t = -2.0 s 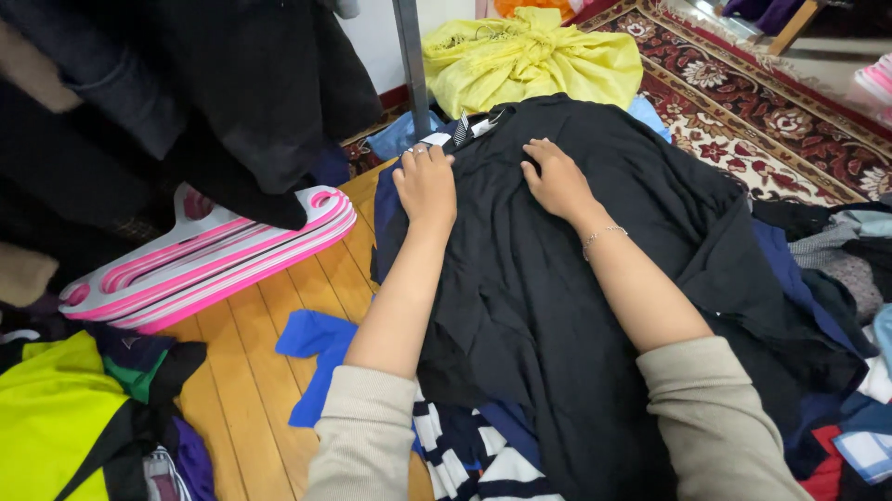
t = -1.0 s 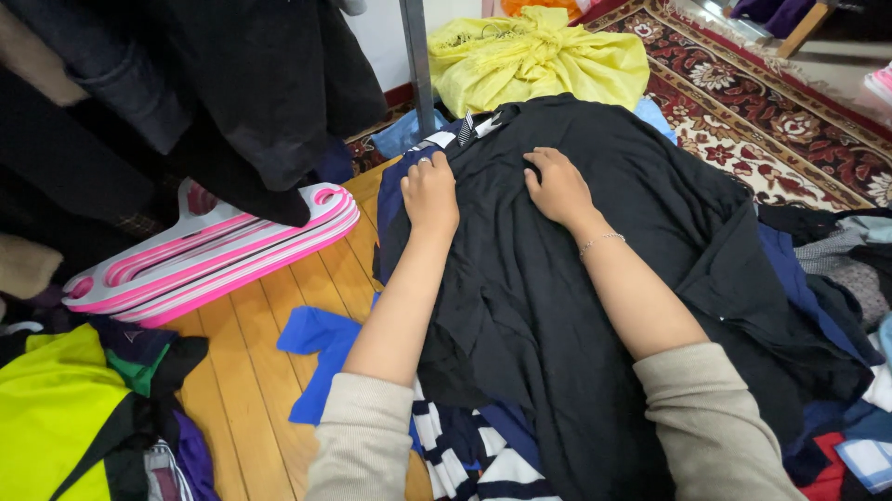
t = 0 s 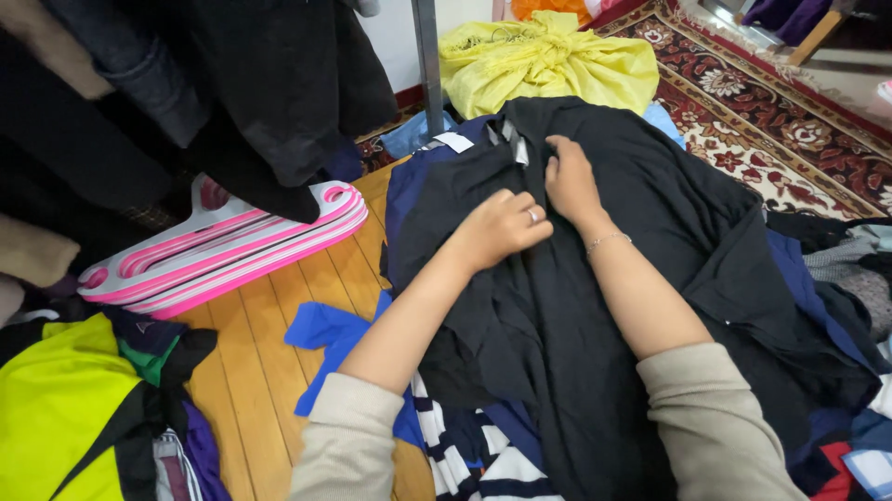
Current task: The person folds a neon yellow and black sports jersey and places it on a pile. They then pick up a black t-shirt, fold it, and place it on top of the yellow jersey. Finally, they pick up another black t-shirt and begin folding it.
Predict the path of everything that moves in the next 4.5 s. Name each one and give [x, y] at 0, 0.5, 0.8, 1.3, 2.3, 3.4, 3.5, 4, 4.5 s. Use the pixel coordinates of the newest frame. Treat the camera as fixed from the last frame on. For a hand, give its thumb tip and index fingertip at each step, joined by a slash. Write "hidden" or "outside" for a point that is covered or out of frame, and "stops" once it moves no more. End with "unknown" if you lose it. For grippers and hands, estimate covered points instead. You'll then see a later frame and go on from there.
black t-shirt: [537, 285] [529, 285] [537, 282] [542, 278] [587, 314] [501, 347] [485, 351] [405, 380] [345, 418]
left hand: [544, 222]/[539, 230] [499, 183]/[508, 167] [471, 160]/[461, 155] [513, 195]/[499, 173] [543, 245]/[529, 222] [393, 280]/[386, 275] [371, 294]/[365, 289] [300, 356]/[303, 362] [227, 397]/[232, 394]
right hand: [553, 157]/[548, 138] [539, 153]/[522, 144] [556, 139]/[548, 126] [588, 137]/[584, 117] [632, 182]/[647, 174] [454, 236]/[468, 221] [430, 243]/[446, 227] [321, 298]/[337, 278] [256, 346]/[270, 325]

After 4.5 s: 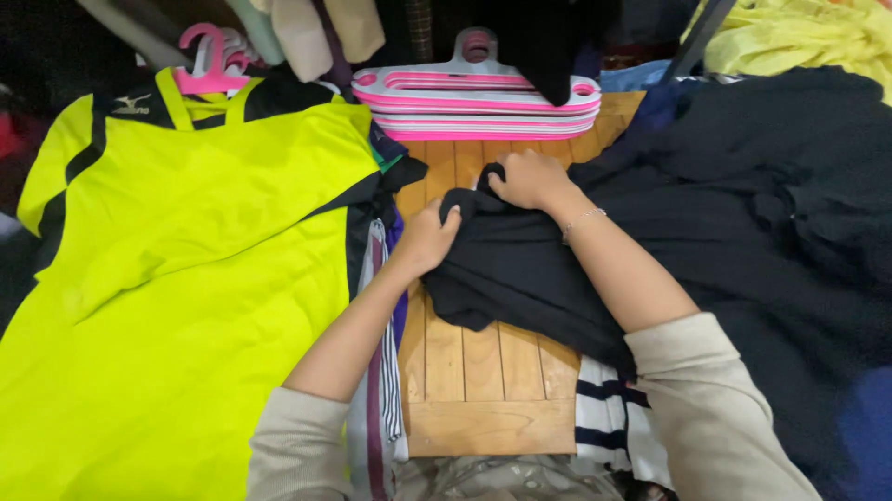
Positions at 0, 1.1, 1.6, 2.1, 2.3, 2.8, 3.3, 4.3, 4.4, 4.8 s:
black t-shirt: [530, 271] [482, 262] [449, 219] [459, 230] [457, 232] [430, 209] [415, 210] [397, 185] [401, 201] [403, 224]
left hand: [458, 202]/[449, 208] [348, 238]/[339, 227] [253, 172]/[266, 167] [256, 178]/[242, 185] [327, 212]/[289, 261] [217, 176]/[231, 172] [249, 212]/[204, 172] [189, 167]/[202, 175] [244, 195]/[253, 200] [287, 178]/[288, 173]
right hand: [491, 176]/[498, 168] [499, 194]/[505, 172] [487, 137]/[496, 109] [523, 166]/[559, 161] [513, 183]/[552, 183] [567, 69]/[564, 78] [550, 127]/[539, 101] [582, 79]/[569, 79] [551, 114]/[546, 120] [495, 187]/[496, 181]

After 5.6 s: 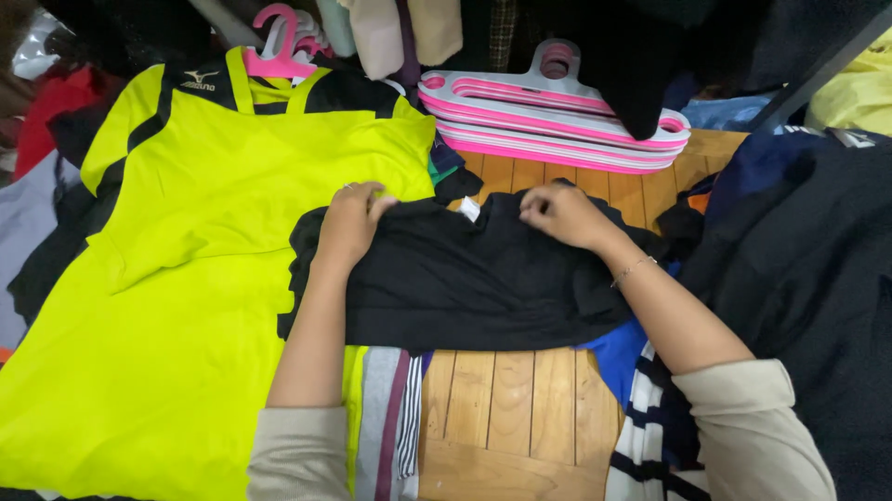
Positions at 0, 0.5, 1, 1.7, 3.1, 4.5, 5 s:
black t-shirt: [460, 278] [461, 253] [470, 260] [442, 257] stops
white plastic hanger: [552, 84] [552, 84] [552, 82] [550, 105] [544, 128] stops
left hand: [393, 198]/[382, 191] [361, 165]/[353, 158] [386, 184]/[382, 155] [388, 185]/[382, 157] [500, 157]/[511, 138] [576, 372]/[652, 333] [657, 421]/[709, 431]
right hand: [527, 215]/[520, 208] [564, 172]/[567, 165] [572, 141]/[574, 116] [548, 162]/[558, 154] [427, 352]/[404, 348] [457, 180]/[463, 174] [460, 179]/[469, 179]

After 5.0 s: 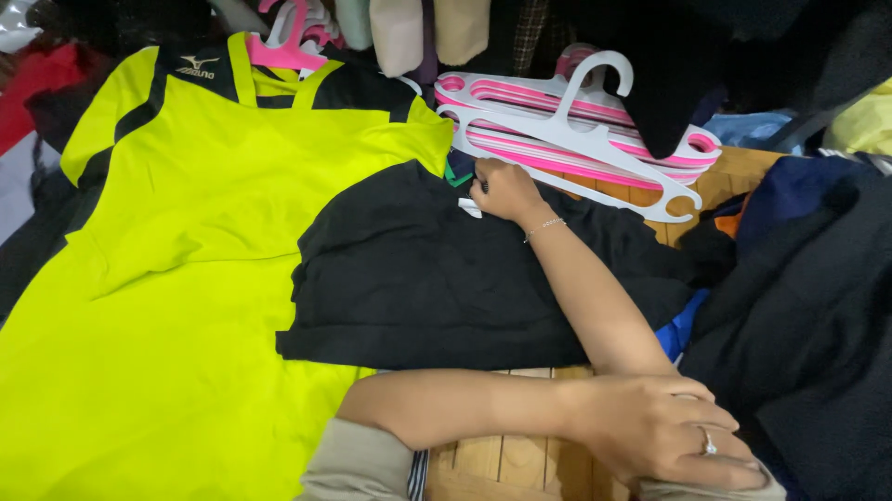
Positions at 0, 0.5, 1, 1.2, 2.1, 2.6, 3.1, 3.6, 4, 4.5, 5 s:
black t-shirt: [460, 271] [460, 271] [472, 269] [469, 270] [471, 278] [469, 280] [469, 288] [466, 281] [465, 283] [468, 284] [468, 276]
white plastic hanger: [564, 135] [564, 130] [561, 130] [562, 128] [548, 145] [525, 151] [470, 172] [480, 162] [477, 168] [471, 154] [445, 136]
left hand: [696, 464]/[756, 481] [512, 200]/[515, 192] [409, 180]/[420, 165] [407, 177]/[415, 163] [403, 180]/[411, 158] [415, 183]/[417, 152] [447, 191]/[443, 150] [424, 219]/[422, 147] [445, 232]/[442, 154] [431, 228]/[429, 143] [432, 212]/[405, 135]
right hand: [476, 185]/[485, 186] [594, 163]/[595, 145] [605, 166]/[607, 139] [604, 163]/[609, 140] [610, 152]/[601, 139] [584, 161]/[575, 147] [518, 186]/[515, 170] [530, 177]/[529, 162] [520, 185]/[519, 169] [516, 182]/[523, 164] [478, 243]/[479, 219]

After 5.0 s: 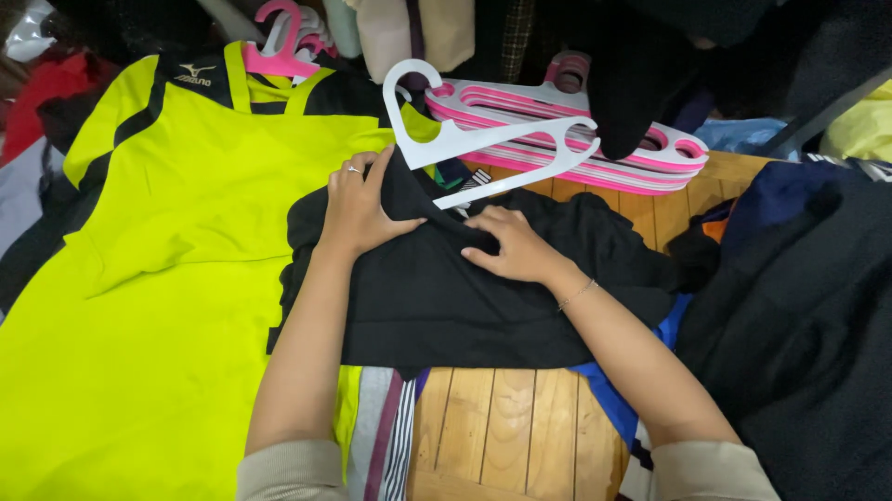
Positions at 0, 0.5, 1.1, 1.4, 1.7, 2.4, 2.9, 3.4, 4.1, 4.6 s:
white plastic hanger: [435, 146] [428, 155] [415, 158] [414, 159] [415, 162] [423, 169] [427, 178] [447, 191] [468, 168] [457, 178]
left hand: [419, 222]/[391, 145] [425, 223]/[383, 152] [398, 181]/[366, 170] [395, 182]/[363, 173] [394, 185]/[361, 176] [392, 186]/[362, 186] [387, 185]/[361, 194] [406, 191]/[379, 198] [404, 207]/[385, 161] [381, 191]/[377, 176]
right hand: [465, 252]/[466, 229] [527, 213]/[554, 206] [557, 187]/[563, 180] [569, 177]/[572, 175] [578, 173]/[578, 171] [586, 170]/[588, 165] [563, 171]/[563, 167] [519, 203]/[519, 186] [551, 187]/[557, 170] [534, 241]/[534, 178]

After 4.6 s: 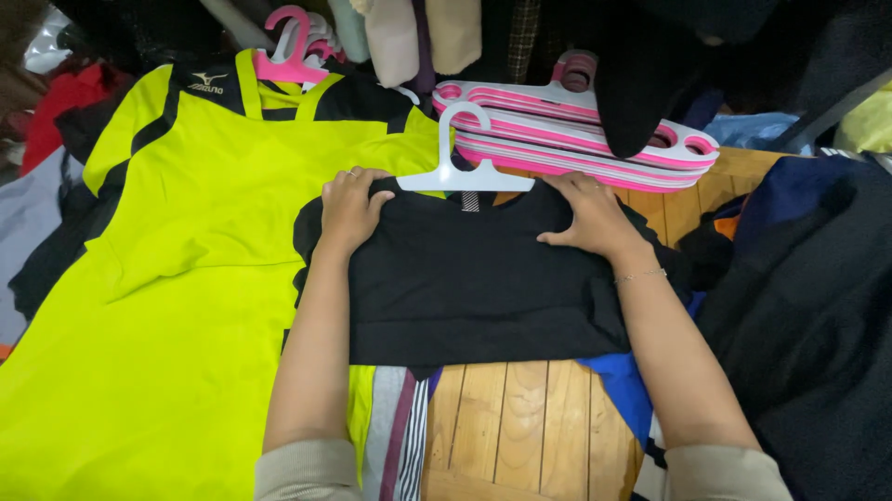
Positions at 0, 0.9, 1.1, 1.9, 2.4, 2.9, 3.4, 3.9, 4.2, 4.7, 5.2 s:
black t-shirt: [471, 276] [448, 265] [438, 268] [371, 232] [320, 202] [291, 215] [283, 218] [268, 221] [294, 211] [282, 198] [281, 206]
white plastic hanger: [466, 178] [452, 165] [443, 165] [329, 104] [264, 57] [257, 72] [255, 62] [266, 67] stops
left hand: [391, 193]/[387, 178] [313, 265]/[310, 267] [294, 256]/[299, 233] [228, 245]/[265, 229] [237, 266]/[225, 230] [124, 266]/[109, 251] [132, 262]/[121, 245] [239, 308]/[177, 236] [251, 321]/[240, 256] [123, 274]/[93, 254] [303, 382]/[301, 305]
right hand: [543, 240]/[542, 177] [531, 229]/[552, 180] [528, 231]/[540, 183] [441, 155]/[442, 103] [364, 107]/[371, 65] [326, 121]/[341, 72] [318, 113]/[340, 67] [365, 154]/[370, 142] [425, 213]/[448, 214] [448, 221]/[451, 194] [429, 305]/[414, 223]

